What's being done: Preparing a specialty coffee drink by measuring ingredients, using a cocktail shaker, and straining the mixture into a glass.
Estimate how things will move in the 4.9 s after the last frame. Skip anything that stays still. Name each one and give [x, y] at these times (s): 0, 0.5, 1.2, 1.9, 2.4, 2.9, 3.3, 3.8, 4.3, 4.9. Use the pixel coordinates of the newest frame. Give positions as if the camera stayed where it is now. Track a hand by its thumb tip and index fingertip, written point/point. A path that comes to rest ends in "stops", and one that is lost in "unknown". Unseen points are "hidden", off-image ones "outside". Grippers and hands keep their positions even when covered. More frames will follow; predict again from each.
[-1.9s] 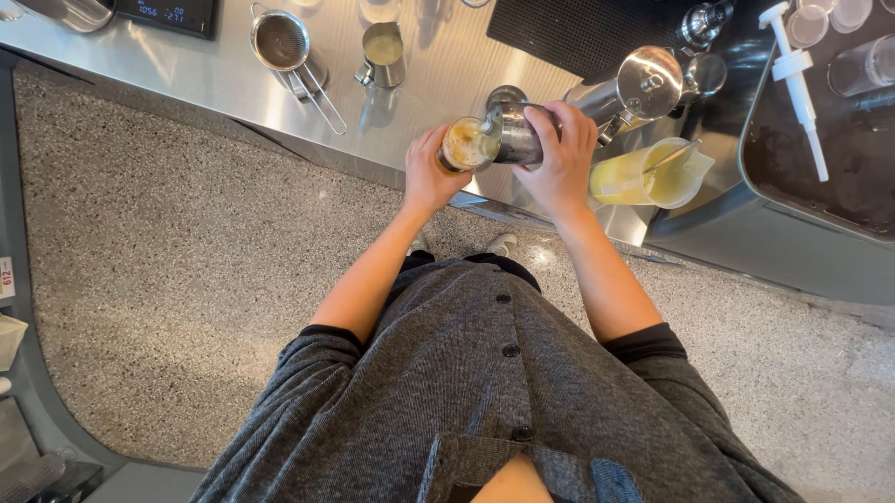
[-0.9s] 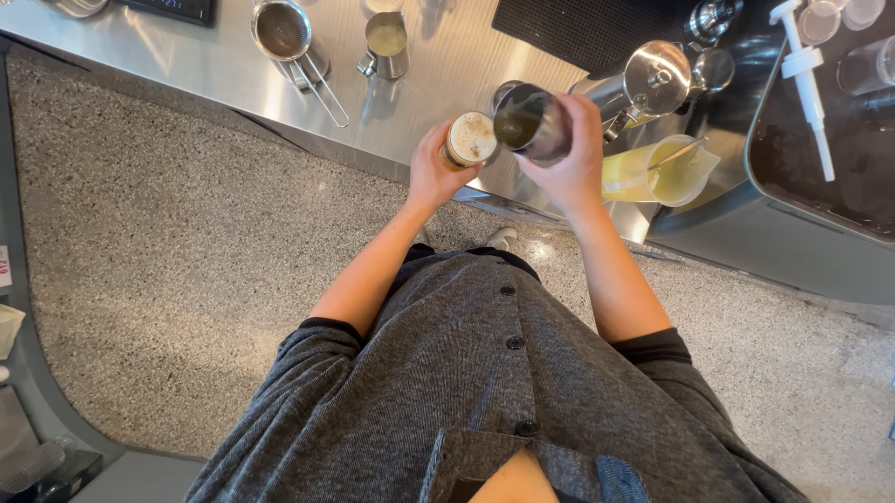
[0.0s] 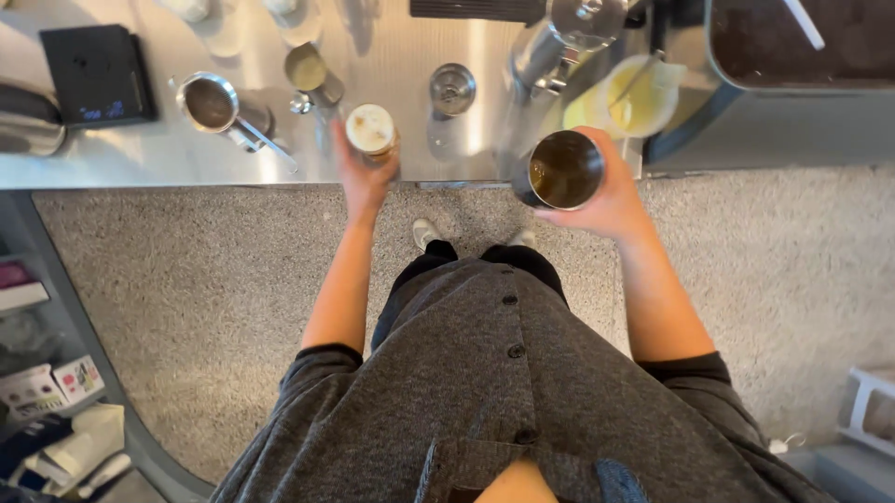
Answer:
steel cocktail shaker tin: [559, 170] outside outside outside outside outside outside outside outside outside
clear cup of foamy orange drink: [371, 133] [857, 208] hidden hidden hidden hidden hidden hidden hidden hidden
left hand: [392, 154]/[345, 122] [515, 215]/[517, 208] [720, 257]/[722, 253] outside outside outside outside outside outside outside
right hand: [538, 216]/[569, 136] outside outside outside outside outside outside outside outside outside

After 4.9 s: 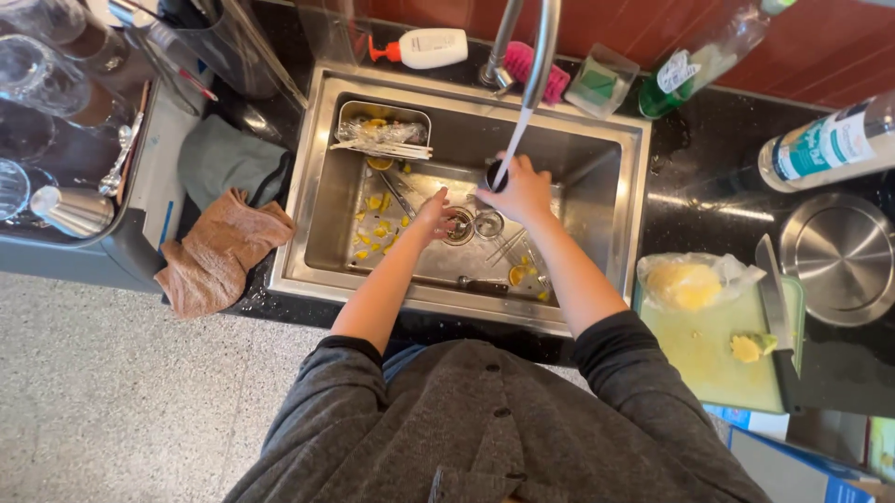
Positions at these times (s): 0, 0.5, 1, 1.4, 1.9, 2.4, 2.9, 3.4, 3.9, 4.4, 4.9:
steel cocktail shaker tin: [499, 176] [462, 164] [477, 197] [483, 202] [443, 208] [431, 240] [309, 299] [36, 443] outside outside outside
left hand: [445, 186]/[453, 199] [471, 79]/[481, 92] [504, 55]/[510, 71] [480, 208]/[482, 182] [439, 218]/[432, 193] [422, 240]/[425, 219] [328, 316]/[308, 278] [29, 454]/[62, 426] outside outside outside
right hand: [473, 195]/[492, 160] [447, 188]/[471, 153] [467, 203]/[495, 179] [522, 192]/[495, 190] [472, 221]/[486, 202] [464, 205]/[452, 209] [429, 234]/[434, 206] [69, 437]/[70, 409] outside outside outside

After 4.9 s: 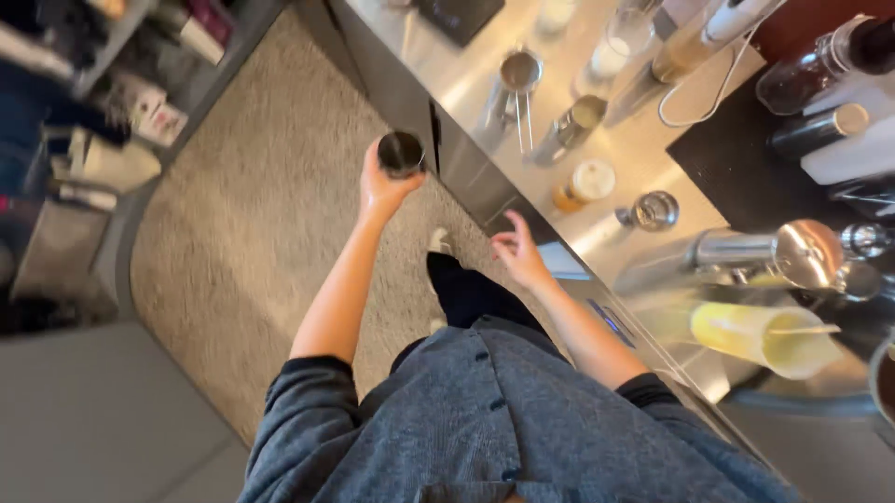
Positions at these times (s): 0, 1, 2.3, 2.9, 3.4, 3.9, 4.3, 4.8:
steel cocktail shaker tin: [400, 154] outside stops
small steel pitcher: [578, 122] [578, 122] outside outside outside outside outside outside
left hand: [422, 169]/[388, 129] [428, 44]/outside outside outside [357, 7]/outside stops
right hand: [494, 240]/[505, 210] [548, 126]/[551, 132] outside outside outside outside outside outside

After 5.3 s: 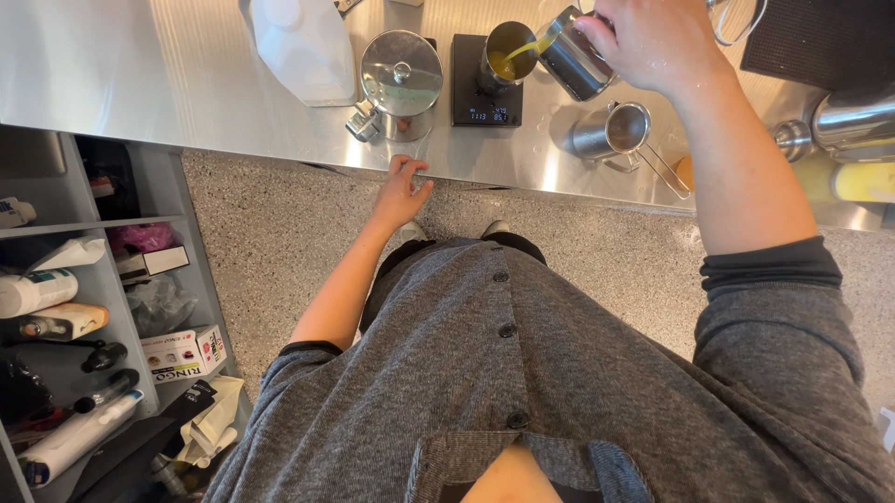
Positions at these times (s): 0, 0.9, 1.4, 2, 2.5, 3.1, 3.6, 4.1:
small steel pitcher: [576, 54] [569, 58] [598, 43] [719, 88] [671, 102] stops
larger steel pitcher: [601, 134] [601, 134] [601, 134] [601, 134] [601, 134] [610, 133] [572, 136] [571, 155]
mesh strainer with wire handle: [628, 127] [628, 127] [628, 127] [628, 127] [628, 127] [640, 118] [714, 86] [699, 92]
left hand: [432, 186]/[424, 167] [432, 185]/[425, 167] [462, 187]/[457, 166] [591, 206]/[590, 181] [626, 173]/[633, 168] [607, 165]/[601, 184] [560, 170]/[555, 193] [551, 182]/[548, 202]
right hand: [585, 26]/[605, 34] [583, 30]/[606, 43] [648, 37]/[648, 60] [743, 100]/[727, 107] [676, 137]/[664, 132] [641, 194]/[632, 205] [692, 158]/[676, 168] [697, 161]/[662, 151]

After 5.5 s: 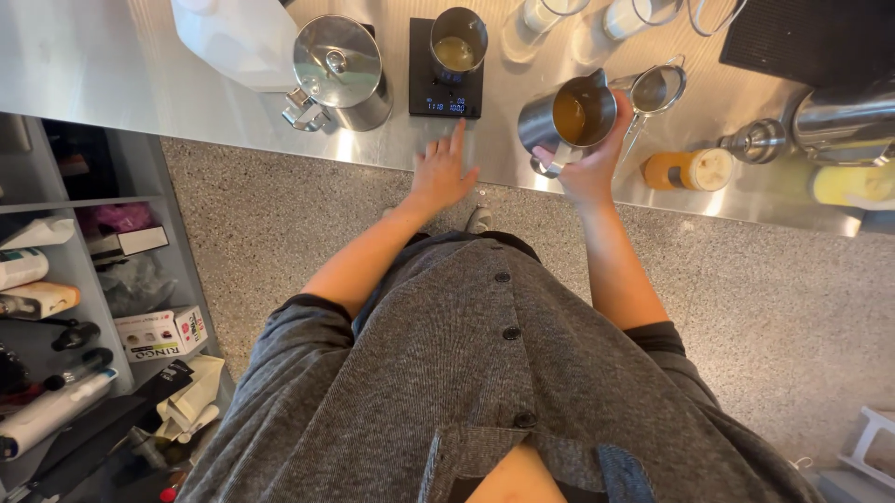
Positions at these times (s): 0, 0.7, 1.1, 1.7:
larger steel pitcher: [569, 119] [569, 77] [538, 47] [519, 66]
left hand: [478, 173]/[458, 123] [435, 183]/[427, 151] [424, 184]/[414, 150] [423, 188]/[415, 151]
right hand: [533, 151]/[610, 92] [559, 128]/[599, 35] [553, 75]/outside [539, 64]/[518, 42]

